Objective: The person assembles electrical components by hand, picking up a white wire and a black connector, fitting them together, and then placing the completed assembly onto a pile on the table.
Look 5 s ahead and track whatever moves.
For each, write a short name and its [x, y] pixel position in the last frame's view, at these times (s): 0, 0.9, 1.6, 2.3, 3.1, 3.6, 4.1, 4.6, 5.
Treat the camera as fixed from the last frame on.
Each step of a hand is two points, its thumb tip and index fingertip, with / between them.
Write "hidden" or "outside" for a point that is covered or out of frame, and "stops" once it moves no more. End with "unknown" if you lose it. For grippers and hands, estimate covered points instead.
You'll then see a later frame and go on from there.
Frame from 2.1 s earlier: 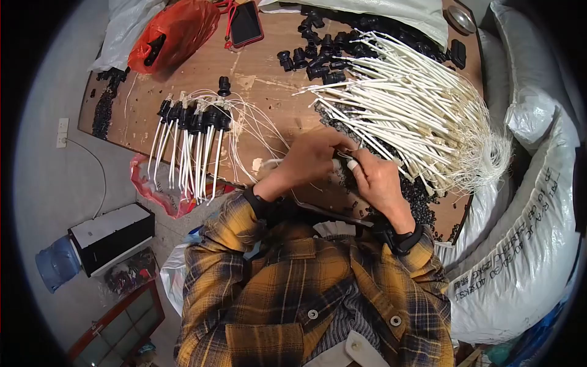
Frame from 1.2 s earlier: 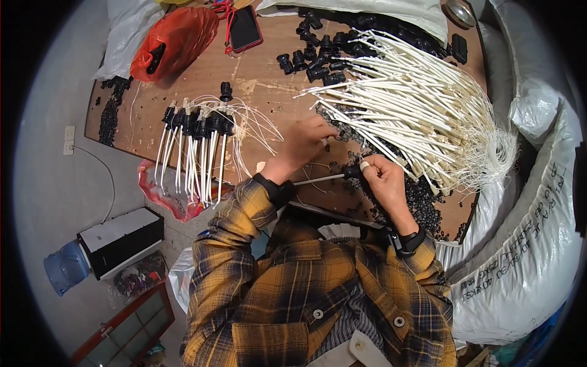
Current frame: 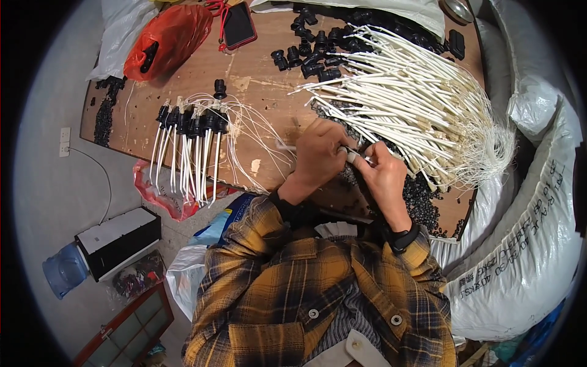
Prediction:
black plastic connector: [348, 162] [344, 157] [239, 124] hidden hidden hidden hidden hidden hidden
white sleeved wire: [290, 149] [274, 156] [205, 168] hidden hidden hidden hidden hidden hidden
black plastic connector: [220, 89] [220, 89] [220, 89] [191, 118] [168, 147] [167, 149] [184, 142] [161, 124] [247, 149]
left hand: [341, 145]/[349, 136] [338, 164]/[351, 147] [239, 129]/[234, 124] [228, 91]/[223, 83] [176, 149]/[168, 146] [176, 150]/[166, 149] [187, 149]/[174, 143] [162, 130]/[154, 126] [259, 155]/[259, 149]
right hand: [361, 154]/[366, 147] [367, 166]/[361, 152] [374, 111]/[372, 106] [368, 153]/[371, 147] [376, 148]/[385, 146] [377, 152]/[385, 149] [378, 153]/[385, 150] [381, 154]/[387, 150] [385, 156]/[390, 145]

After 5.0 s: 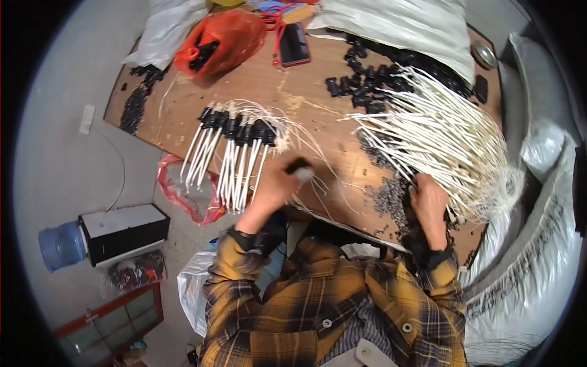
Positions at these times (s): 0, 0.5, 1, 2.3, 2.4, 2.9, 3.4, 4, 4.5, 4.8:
black plastic connector: [296, 166] [360, 161] [399, 195] [376, 186] [373, 177] [372, 179] [379, 200] [381, 205] [383, 203] [388, 203]
white sleeved wire: [396, 168] [393, 176] [331, 197] [320, 188] [316, 192] [317, 181] [324, 190] [347, 206] [357, 205] [349, 201]
left hand: [306, 174]/[308, 168] [362, 167]/[368, 164] [386, 196]/[395, 192] [365, 188]/[379, 179] [360, 185]/[375, 173] [358, 185]/[376, 171] [366, 194]/[382, 184] [333, 166]/[335, 161] [361, 170]/[364, 164] [381, 198]/[390, 190]
right hand: [412, 188]/[418, 179] [421, 201]/[419, 189] [414, 189]/[416, 175] [392, 195]/[391, 192] [394, 195]/[394, 192] [397, 193]/[398, 187] [383, 200]/[382, 191] [391, 202]/[386, 197] [393, 196]/[388, 195] [392, 195]/[388, 197]

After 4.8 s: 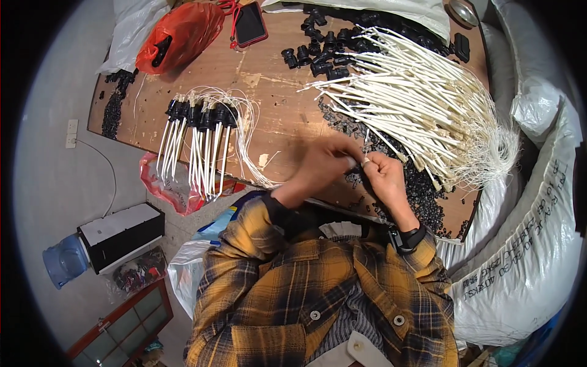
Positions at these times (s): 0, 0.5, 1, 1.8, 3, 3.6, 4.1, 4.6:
black plastic connector: [359, 172] [351, 167] [348, 165] [343, 150] [361, 169] [228, 109] hidden hidden
white sleeved wire: [317, 174] [298, 168] [291, 170] [291, 125] [290, 160] hidden hidden hidden
black plastic connector: [290, 58] [290, 58] [290, 58] [290, 58] [290, 58] [290, 58] [292, 78] [300, 103]
white sleeved wire: hidden hidden hidden hidden hidden hidden [366, 126] [350, 137]
left hand: [351, 167]/[360, 158] [348, 160]/[356, 151] [342, 156]/[349, 151] [342, 147]/[346, 137] [348, 172]/[354, 163] [219, 110]/[210, 95] [285, 82]/[290, 71] [294, 109]/[300, 94]
right hand: [366, 163]/[362, 166] [357, 162]/[361, 165] [356, 165]/[357, 161] [365, 157]/[367, 152] [361, 175]/[361, 166] [339, 163]/[344, 153] [389, 154]/[394, 147] [388, 162]/[386, 159]

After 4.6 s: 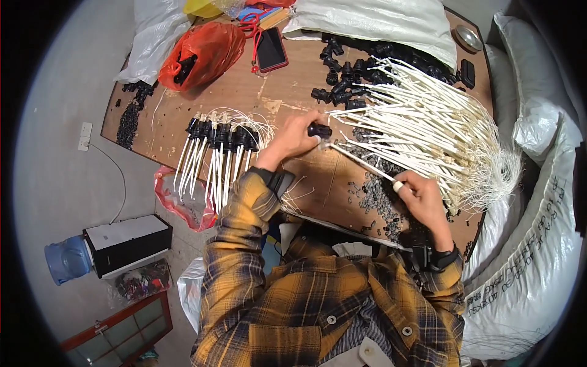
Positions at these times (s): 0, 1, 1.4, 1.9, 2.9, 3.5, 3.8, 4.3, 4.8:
black plastic connector: [319, 130] [325, 139] [347, 164] [343, 160] [365, 194] [364, 201] [363, 191] [372, 195] [369, 188]
white sleeved wire: [365, 164] [376, 168] [364, 154] [361, 147] [302, 189] [301, 196] [333, 204] [308, 206] [311, 185]
left hand: [313, 135]/[319, 121] [327, 145]/[336, 134] [344, 171]/[351, 162] [351, 172]/[354, 166] [356, 191]/[374, 180] [349, 192]/[360, 189] [317, 156]/[317, 147] [363, 185]/[374, 173] [361, 185]/[371, 176]
right hand: [399, 188]/[398, 185] [405, 192]/[403, 191] [399, 180]/[403, 177] [377, 185]/[383, 180] [373, 189]/[372, 181] [367, 198]/[363, 188] [372, 190]/[369, 187] [373, 181]/[369, 183] [379, 181]/[378, 181]

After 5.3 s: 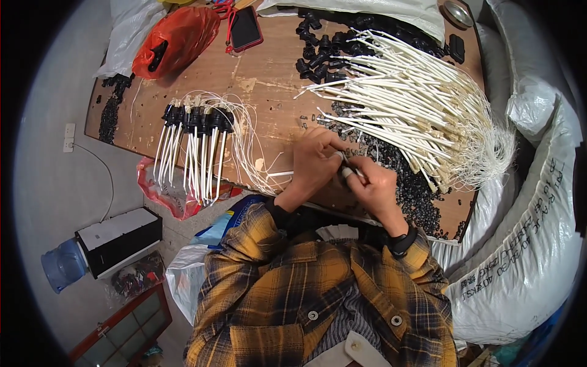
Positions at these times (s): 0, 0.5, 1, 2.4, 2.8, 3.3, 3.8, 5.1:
black plastic connector: [343, 172] [339, 159] [335, 159] hidden hidden hidden hidden hidden
white sleeved wire: [283, 173] [281, 153] [263, 159] hidden hidden hidden hidden hidden
black plastic connector: hidden hidden hidden [298, 85] [300, 104] [362, 151] [337, 144] [347, 179]
white sleeved wire: hidden hidden hidden [363, 123] [357, 124] [296, 139] [357, 131] [278, 170]
left hand: [336, 154]/[342, 143] [334, 165]/[350, 147] [320, 160]/[323, 148] [296, 100]/[301, 83] [300, 112]/[303, 101] [343, 154]/[348, 152] [336, 151]/[341, 143] [331, 165]/[345, 162]
right hand: [353, 163]/[355, 157] [357, 174]/[356, 162] [342, 161]/[347, 152] [406, 141]/[410, 137] [391, 159]/[393, 153] [378, 150]/[382, 145] [348, 167]/[351, 157] [349, 173]/[348, 167]

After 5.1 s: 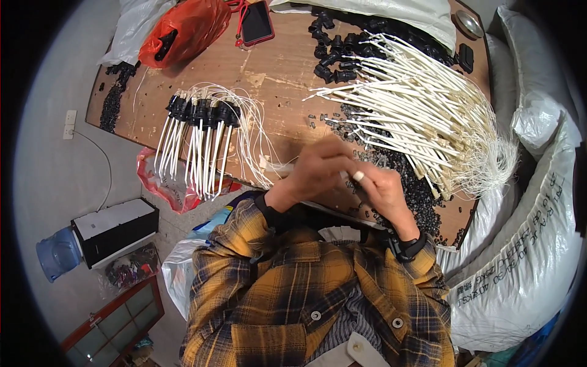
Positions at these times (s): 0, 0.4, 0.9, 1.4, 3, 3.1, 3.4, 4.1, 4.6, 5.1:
black plastic connector: [352, 180] [355, 168] [358, 165] [352, 166] [266, 117] [251, 116] [256, 110] stops
white sleeved wire: [283, 167] [319, 179] [297, 161] [293, 164] [219, 161] [216, 161] [240, 149] stops
black plastic connector: hidden hidden hidden hidden [323, 72] [323, 72] [323, 72] [296, 113] [326, 125] [323, 119]
left hand: [336, 165]/[351, 163] [304, 116]/[317, 108] [352, 156]/[359, 148] [349, 154]/[355, 146] [272, 125]/[268, 112] [257, 121]/[252, 109] [311, 110]/[308, 85] [292, 118]/[292, 100] [323, 135]/[337, 118] [320, 130]/[336, 112]
right hand: [354, 174]/[353, 168] [369, 163]/[365, 163] [369, 158]/[368, 155] [361, 163]/[363, 157] [376, 153]/[380, 148] [374, 155]/[378, 149] [384, 152]/[387, 145] [422, 138]/[422, 130] [412, 137]/[413, 130] [406, 174]/[406, 163]

